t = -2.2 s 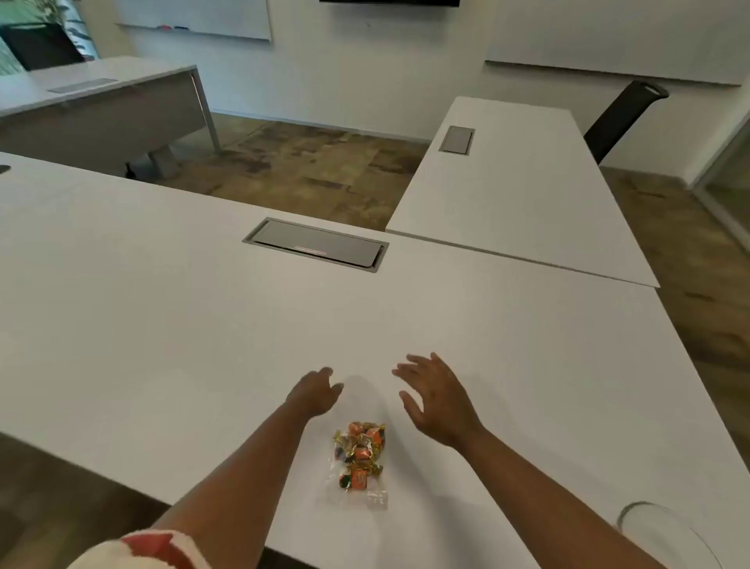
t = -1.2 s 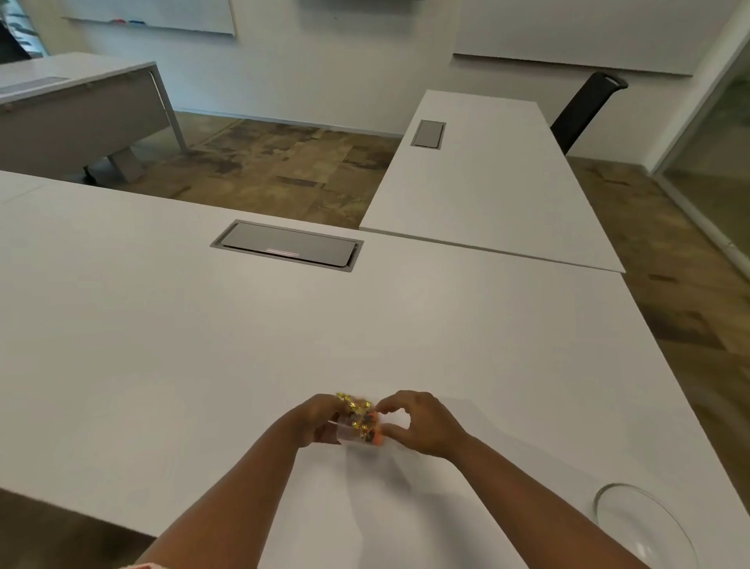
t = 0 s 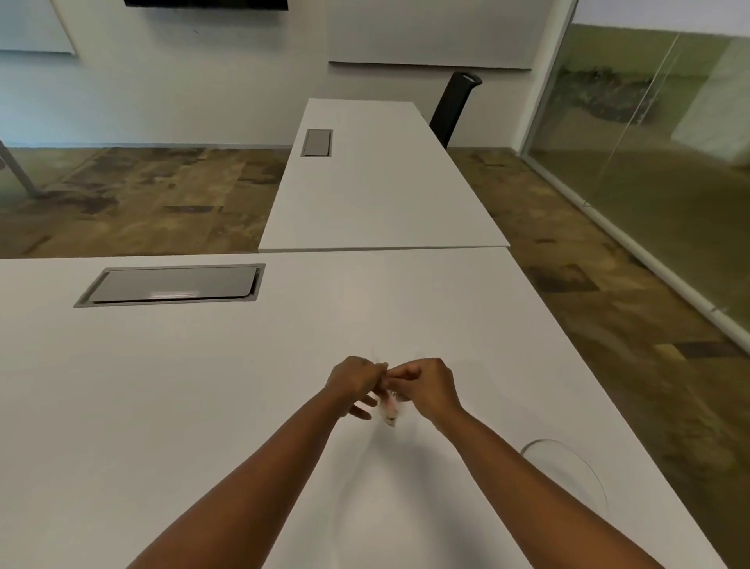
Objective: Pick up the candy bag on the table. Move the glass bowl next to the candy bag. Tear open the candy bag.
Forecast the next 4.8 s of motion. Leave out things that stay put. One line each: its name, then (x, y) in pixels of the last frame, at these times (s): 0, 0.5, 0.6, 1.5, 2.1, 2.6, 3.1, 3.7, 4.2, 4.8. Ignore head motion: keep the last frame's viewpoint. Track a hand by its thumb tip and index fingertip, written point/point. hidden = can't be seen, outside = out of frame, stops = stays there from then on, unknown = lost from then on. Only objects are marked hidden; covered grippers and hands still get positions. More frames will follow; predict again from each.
clear plastic candy bag: (388, 402) (391, 391) (392, 392) (375, 401) (368, 395) (374, 390) (378, 395) (386, 392) (392, 386) (388, 386)
glass bowl: (566, 479) (566, 479) (564, 487) (475, 442) (450, 435) (441, 440) stops
orange and gold wrapped candies: (389, 408) (390, 402) (391, 403) (374, 412) (369, 405) (374, 400) (380, 403) (388, 405) (393, 398) (391, 397)
left hand: (385, 367)/(390, 385) (381, 365)/(388, 382) (383, 365)/(388, 383) (371, 369)/(374, 383) (363, 365)/(365, 382) (370, 354)/(371, 373) (383, 350)/(385, 375) (376, 346)/(383, 371) (385, 356)/(394, 373) (375, 365)/(382, 377)
right hand: (383, 383)/(385, 379) (535, 438)/(518, 408) (550, 461)/(539, 430) (495, 424)/(485, 428) (472, 418)/(464, 423) (415, 372)/(415, 377) (382, 369)/(380, 367) (377, 372)/(379, 372) (389, 366)/(381, 372) (394, 362)/(393, 364)

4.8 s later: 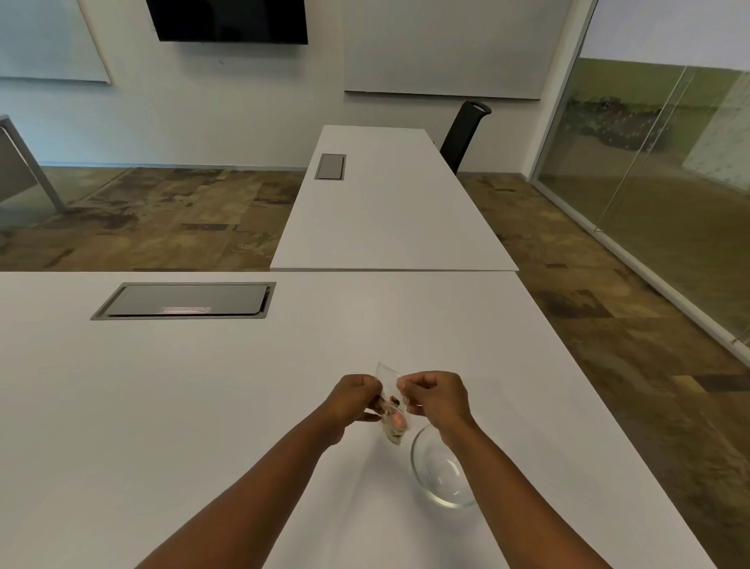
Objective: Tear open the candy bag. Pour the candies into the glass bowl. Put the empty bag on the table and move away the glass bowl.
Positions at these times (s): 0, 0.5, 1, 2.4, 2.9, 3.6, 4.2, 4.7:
clear plastic candy bag: (393, 409) (397, 400) (421, 390) (455, 425) (453, 423) (451, 422) (445, 420) (367, 428)
orange and gold wrapped candies: (395, 421) (400, 410) (431, 401) (465, 447) (450, 468) (445, 478) stops
left hand: (380, 387)/(386, 400) (378, 383)/(373, 395) (408, 368)/(428, 377) (429, 434)/(425, 430) (428, 440)/(425, 436) (419, 440)/(420, 439) (433, 412)/(440, 412) (361, 435)/(365, 436)
right hand: (399, 385)/(398, 387) (421, 378)/(424, 374) (442, 389)/(424, 400) (472, 448)/(475, 423) (471, 447)/(473, 425) (483, 421)/(477, 406) (472, 406)/(470, 391) (483, 431)/(490, 426)

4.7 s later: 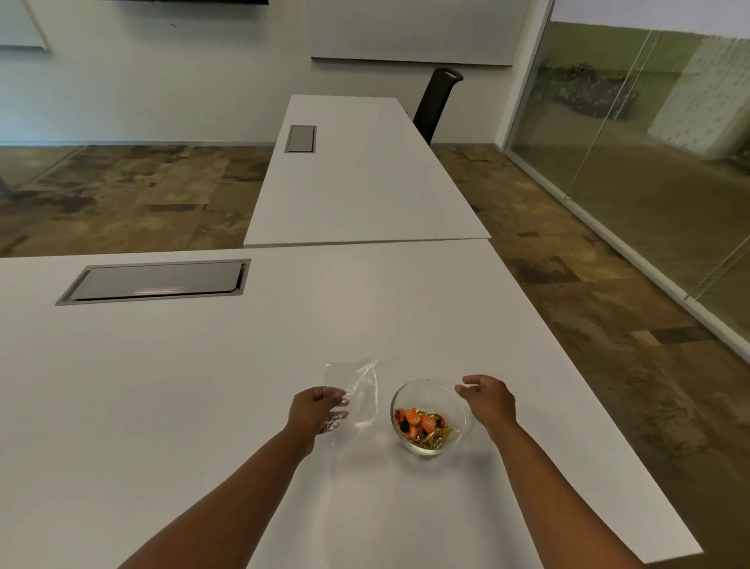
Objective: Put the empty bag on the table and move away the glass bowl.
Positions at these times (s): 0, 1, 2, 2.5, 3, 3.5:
clear plastic candy bag: (350, 395) (352, 451) (351, 471) (351, 471) hidden hidden
glass bowl: (428, 417) (429, 416) (391, 345) (381, 305) stops
orange and gold wrapped candies: (423, 428) (424, 428) (392, 356) (383, 315) (377, 308) (378, 311)
left hand: (343, 397)/(346, 398) (342, 457)/(317, 444) (365, 345)/(375, 352) (358, 309)/(364, 315) (353, 303)/(359, 309) (352, 305)/(357, 309)
right hand: (457, 386)/(463, 381) (455, 408)/(453, 414) (417, 338)/(415, 340) (406, 308)/(403, 309) (404, 307)/(396, 304) (406, 312)/(396, 307)

